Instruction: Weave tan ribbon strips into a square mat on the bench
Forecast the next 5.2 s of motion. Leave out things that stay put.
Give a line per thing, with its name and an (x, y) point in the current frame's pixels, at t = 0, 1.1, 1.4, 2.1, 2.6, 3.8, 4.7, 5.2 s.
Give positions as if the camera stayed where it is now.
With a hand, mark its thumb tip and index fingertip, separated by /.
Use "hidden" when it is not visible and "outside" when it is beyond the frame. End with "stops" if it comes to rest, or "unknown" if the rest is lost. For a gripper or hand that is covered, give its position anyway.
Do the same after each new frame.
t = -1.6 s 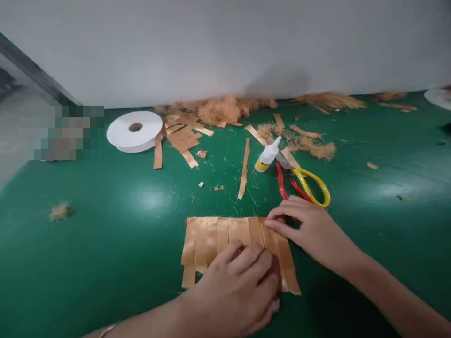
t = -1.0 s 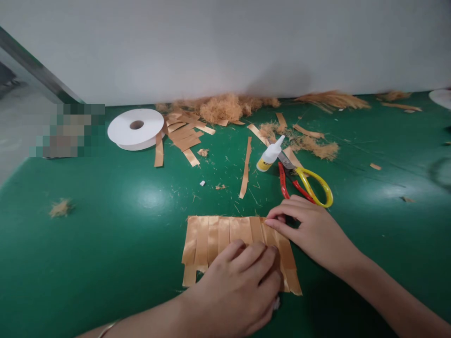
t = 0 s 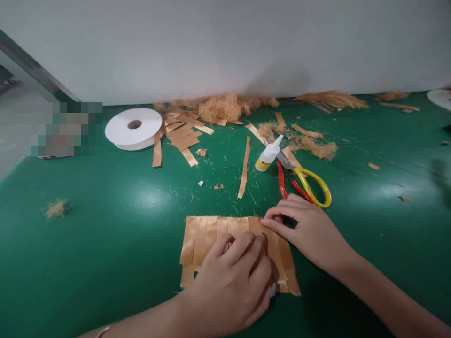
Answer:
left hand: (274, 284)/(269, 259) (285, 309)/(269, 275) (285, 307)/(270, 276) (284, 303)/(271, 271) (284, 305)/(274, 269) (282, 305)/(273, 269) (275, 282)/(263, 253) (273, 279)/(263, 251)
right hand: (264, 217)/(268, 225) (263, 213)/(266, 223) (262, 214)/(266, 224) (262, 216)/(268, 223) (288, 223)/(284, 224) (277, 231)/(270, 229) (275, 236)/(265, 232) (270, 239)/(261, 234)

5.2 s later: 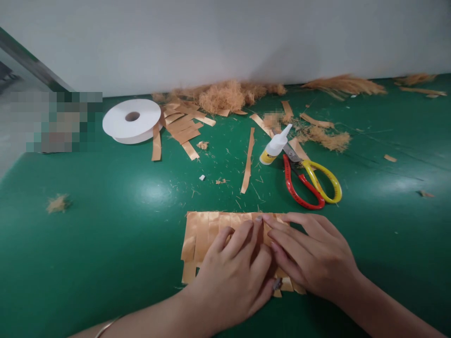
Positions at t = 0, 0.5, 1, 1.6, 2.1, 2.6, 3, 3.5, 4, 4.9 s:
tan ribbon strip: (268, 237) (282, 244) (282, 244) (281, 243) (281, 242) (279, 242) (280, 241) (280, 240) stops
left hand: (277, 278)/(266, 248) (289, 294)/(281, 240) (291, 299)/(278, 237) (294, 303)/(276, 235) stops
right hand: (274, 236)/(264, 230) (301, 241)/(289, 234) (298, 237)/(286, 231) (296, 236)/(284, 229) (297, 235)/(284, 228) (295, 236)/(283, 228) (294, 237)/(282, 227) (296, 237)/(284, 230) (295, 237)/(282, 229) (297, 239)/(287, 234)

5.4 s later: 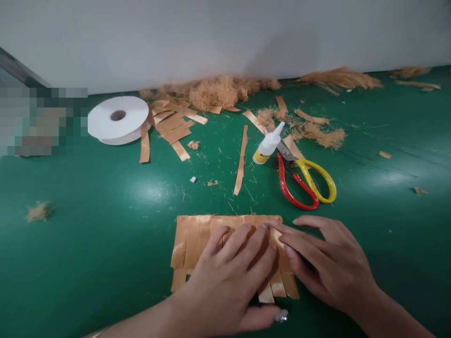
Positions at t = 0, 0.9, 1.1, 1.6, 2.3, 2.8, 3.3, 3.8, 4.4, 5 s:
tan ribbon strip: (278, 244) (278, 245) (277, 246) (278, 246) (276, 244) (277, 244) (270, 254) stops
left hand: (288, 321)/(272, 250) (286, 322)/(272, 254) (288, 323)/(273, 253) (289, 320)/(271, 237) (292, 315)/(270, 234) (286, 319)/(270, 233) (287, 324)/(275, 236) (256, 320)/(250, 245) (255, 313)/(250, 245) (252, 308)/(251, 254)
right hand: (291, 243)/(281, 239) (285, 242)/(274, 232) (287, 242)/(274, 234) (287, 243)/(272, 233) (290, 243)/(277, 234) (288, 243)/(274, 233) (306, 243)/(289, 231) (294, 263)/(272, 255) (300, 236)/(292, 225) (298, 227)/(310, 226)

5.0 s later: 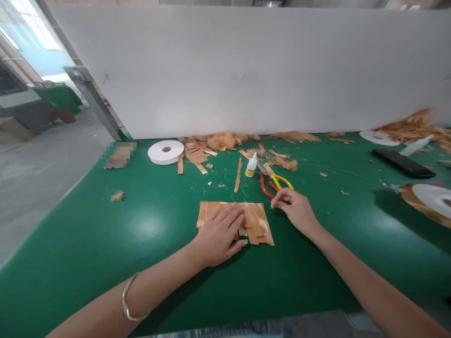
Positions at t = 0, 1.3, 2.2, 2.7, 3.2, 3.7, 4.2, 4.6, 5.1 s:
tan ribbon strip: (254, 221) (259, 217) (257, 215) (259, 213) stops
left hand: (246, 242)/(245, 217) (257, 213)/(256, 196) (252, 218)/(258, 213) (254, 221)/(260, 216) (260, 223)/(261, 223) (266, 229)/(259, 227) (261, 227)/(258, 227) (252, 226)/(259, 224) (254, 221)/(260, 219)
right hand: (269, 199)/(277, 202) (265, 219)/(263, 215) (264, 217)/(259, 217) (269, 217)/(262, 213) (267, 209)/(263, 210) (268, 206)/(259, 205) (270, 213)/(269, 216) (270, 224)/(265, 222) (264, 219)/(265, 223)

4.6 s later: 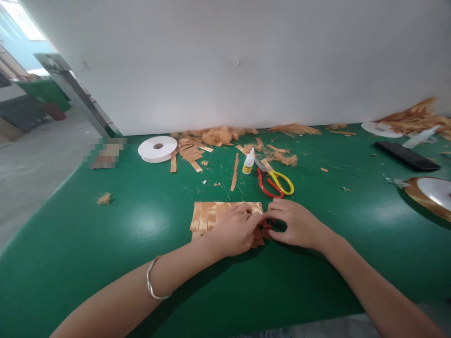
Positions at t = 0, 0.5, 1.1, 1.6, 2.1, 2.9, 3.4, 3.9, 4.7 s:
red and yellow scissors: (271, 178) (271, 178) (271, 178) (292, 172) hidden hidden hidden hidden hidden
left hand: (249, 229)/(257, 227) (252, 223)/(258, 222) (260, 221)/(260, 211) (257, 216)/(257, 208) (258, 217)/(258, 210) (263, 211)/(251, 197) (266, 211)/(255, 200) (266, 212)/(257, 203) (266, 212)/(258, 203)
right hand: (269, 226)/(263, 224) (262, 221)/(263, 225) (264, 209)/(264, 216) (299, 183)/(293, 183) unknown

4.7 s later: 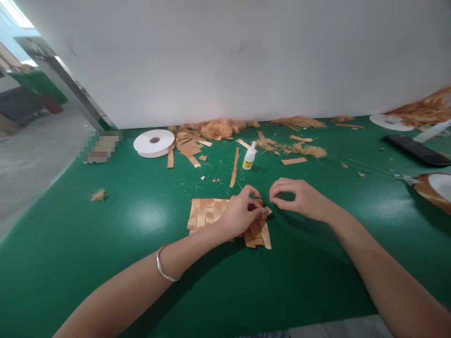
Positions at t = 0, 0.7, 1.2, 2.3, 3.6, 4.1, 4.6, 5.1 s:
right hand: (271, 200)/(274, 206) (286, 192)/(287, 189) (291, 203)/(291, 194) (285, 165)/(263, 187) (304, 160)/(269, 157) (273, 180)/(269, 179) (273, 195)/(267, 183) (274, 175)/(268, 181)

